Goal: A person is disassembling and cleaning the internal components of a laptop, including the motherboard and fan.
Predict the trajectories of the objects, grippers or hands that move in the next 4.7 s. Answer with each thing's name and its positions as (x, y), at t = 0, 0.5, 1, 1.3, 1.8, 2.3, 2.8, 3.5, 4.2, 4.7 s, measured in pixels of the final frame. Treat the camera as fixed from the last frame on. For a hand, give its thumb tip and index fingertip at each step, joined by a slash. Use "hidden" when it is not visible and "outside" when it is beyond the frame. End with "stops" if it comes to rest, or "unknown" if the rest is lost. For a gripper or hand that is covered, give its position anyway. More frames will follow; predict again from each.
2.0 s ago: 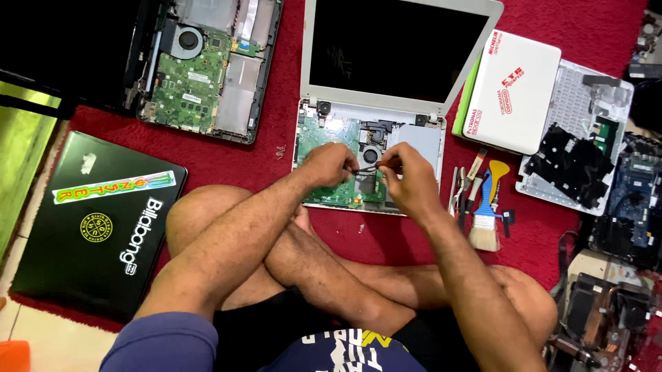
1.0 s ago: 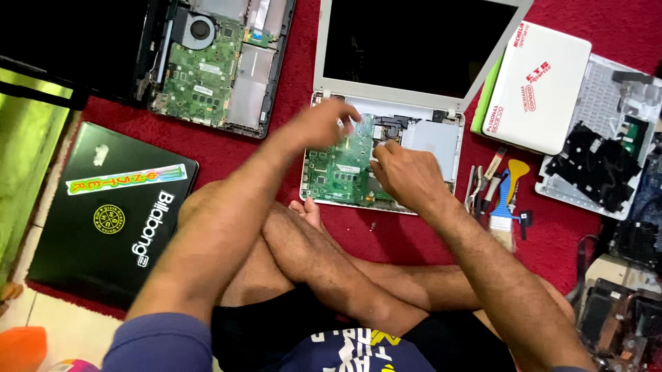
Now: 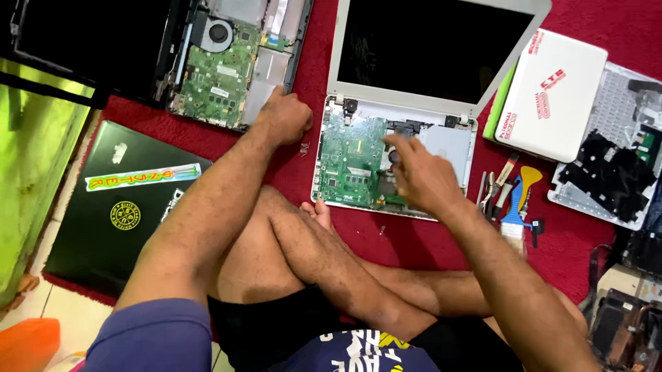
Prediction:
small black-handled screwdriver: hidden (398, 135) (400, 135) (400, 135) (401, 137) (405, 135) (402, 135) (448, 151) (450, 150) (425, 151)
left hand: (309, 130)/(301, 125) (314, 90)/(308, 97) (357, 79)/(351, 90) (389, 110)/(390, 109) (371, 112)/(373, 109) (379, 113)/(380, 111) (377, 117)/(379, 114) (401, 146)/(406, 144) (406, 155)/(407, 154) (402, 160)/(408, 156)
right hand: (396, 168)/(384, 141) (386, 163)/(385, 152) (389, 175)/(381, 133) (392, 165)/(383, 141) (385, 167)/(386, 158) (392, 168)/(377, 145) (388, 164)/(389, 162) (447, 150)/(452, 141) (447, 150)/(449, 145) (430, 146)/(434, 146)

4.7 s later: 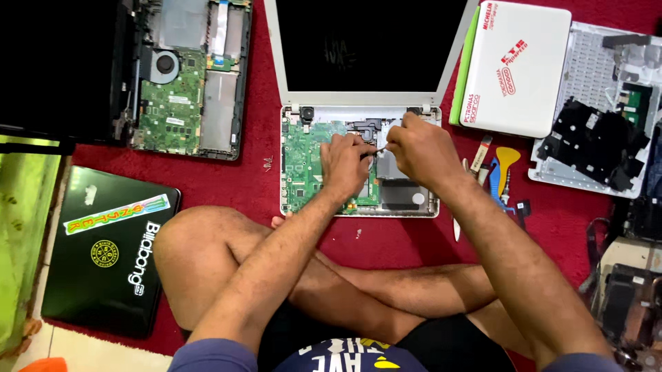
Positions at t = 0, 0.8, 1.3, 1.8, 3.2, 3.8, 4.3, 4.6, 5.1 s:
small black-handled screwdriver: (384, 150) (375, 150) (375, 147) hidden (380, 147) (380, 147) (379, 148) (375, 145) (381, 169)
left hand: (369, 161)/(375, 155) (368, 162)/(379, 152) (371, 161)/(377, 155) (383, 152)/(378, 146) (267, 140)/(263, 143) (311, 137)/(302, 151) (321, 150)/(320, 153) (327, 166)/(329, 165) (332, 185)/(331, 182)
right hand: (389, 145)/(392, 144) (383, 145)/(385, 151) (377, 148)/(383, 142) (382, 147)/(375, 132) (385, 143)/(372, 113) (380, 149)/(371, 103) (385, 142)/(376, 113) (376, 143)/(375, 127) (384, 144)/(384, 140)

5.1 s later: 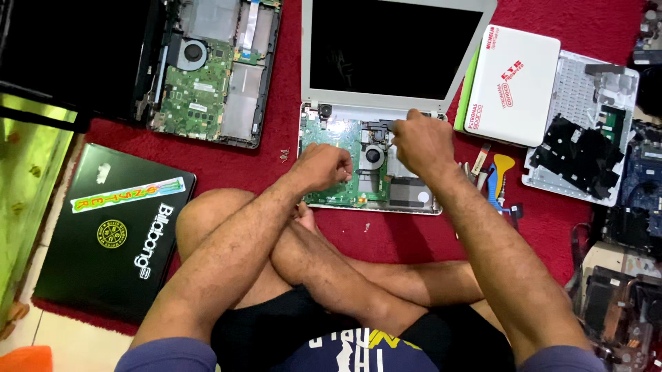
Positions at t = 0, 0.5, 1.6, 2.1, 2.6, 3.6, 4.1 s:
small black-handled screwdriver: (399, 162) (408, 185) (404, 194) (394, 203) (364, 207) hidden hidden
left hand: (348, 177)/(347, 175) (360, 186)/(360, 180) (362, 195)/(362, 192) (361, 205)/(360, 202) (342, 201)/(358, 205) (362, 210)/(364, 198) (357, 205)/(364, 199)
right hand: (399, 142)/(399, 138) (406, 183)/(411, 179) (405, 192)/(410, 189) (392, 206)/(393, 201) (366, 203)/(373, 205) (362, 204)/(364, 201) (367, 203)/(369, 196)

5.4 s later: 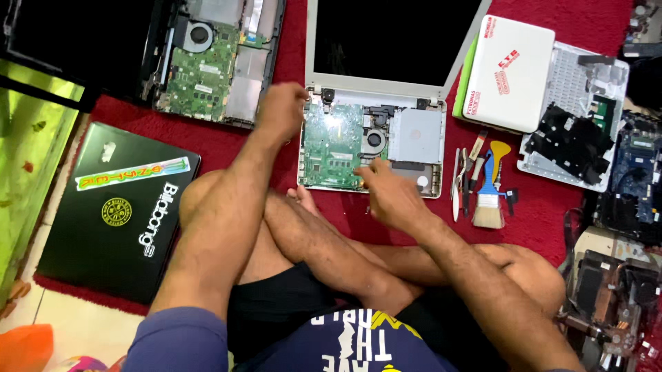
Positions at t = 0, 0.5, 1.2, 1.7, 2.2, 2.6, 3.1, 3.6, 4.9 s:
small black-handled screwdriver: hidden hidden hidden (369, 178) (411, 134) (409, 134) (406, 128) (400, 110) (395, 109)
left hand: (302, 108)/(309, 100) (290, 118)/(287, 117) (313, 98)/(312, 101) (333, 114)/(335, 114) (365, 132)/(365, 129) (366, 132)/(365, 130) (365, 138)/(364, 138) (363, 148)/(387, 115) (361, 149)/(386, 115)
right hand: (371, 187)/(358, 180) (367, 182)/(367, 174) (371, 176)/(368, 173) (375, 177)/(371, 177) (412, 134)/(416, 128) (412, 132)/(417, 129) (408, 128)/(424, 109) (397, 114)/(404, 103) (388, 113)/(395, 104)

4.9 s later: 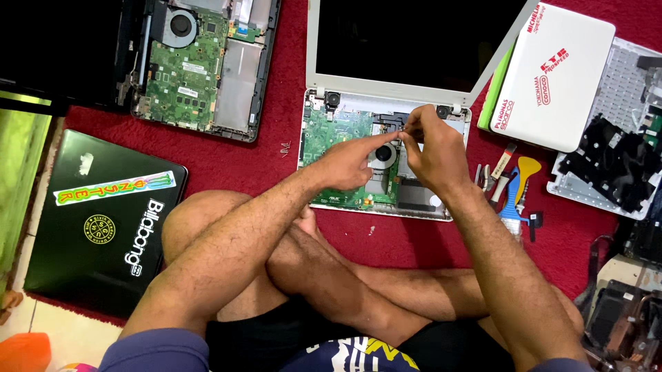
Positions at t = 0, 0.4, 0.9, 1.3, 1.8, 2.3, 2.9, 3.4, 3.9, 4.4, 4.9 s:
left hand: (368, 170)/(399, 132) (368, 167)/(397, 130) (367, 168)/(396, 133) (366, 168)/(396, 133) (356, 168)/(389, 128) (346, 151)/(370, 111) (342, 131)/(354, 96) (344, 132)/(355, 102) (346, 133)/(359, 108) stops
right hand: (401, 133)/(410, 125) (404, 136)/(407, 128) (407, 136)/(409, 131) (404, 134)/(409, 132) (406, 136)/(403, 119) (403, 133)/(408, 111) (407, 131)/(401, 108) (407, 129)/(410, 125) (400, 138)/(398, 86) (401, 136)/(396, 105) (400, 128)/(405, 115)

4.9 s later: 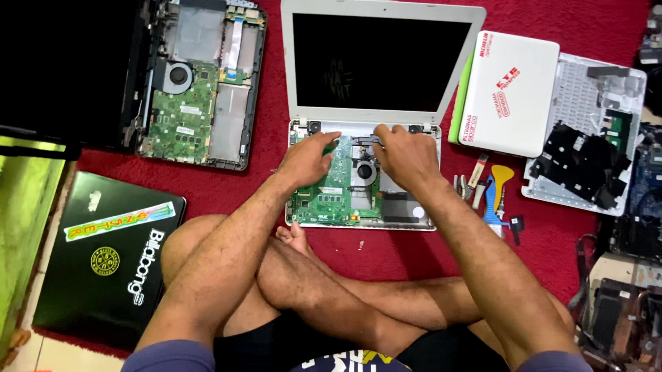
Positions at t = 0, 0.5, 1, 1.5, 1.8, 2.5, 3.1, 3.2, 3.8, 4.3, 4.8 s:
left hand: (329, 157)/(339, 136) (330, 158)/(340, 137) (331, 158)/(341, 137) (331, 157)/(340, 137) (330, 159)/(340, 139) (338, 170)/(352, 152) (341, 174)/(353, 154) (342, 174)/(353, 155) (343, 171)/(352, 154) (335, 172)/(355, 155) (348, 167)/(354, 160)
right hand: (375, 146)/(378, 135) (381, 152)/(375, 136) (379, 156)/(369, 119) (382, 155)/(377, 148) (375, 153)/(380, 142) (371, 153)/(365, 145) (368, 153)/(368, 149) stops

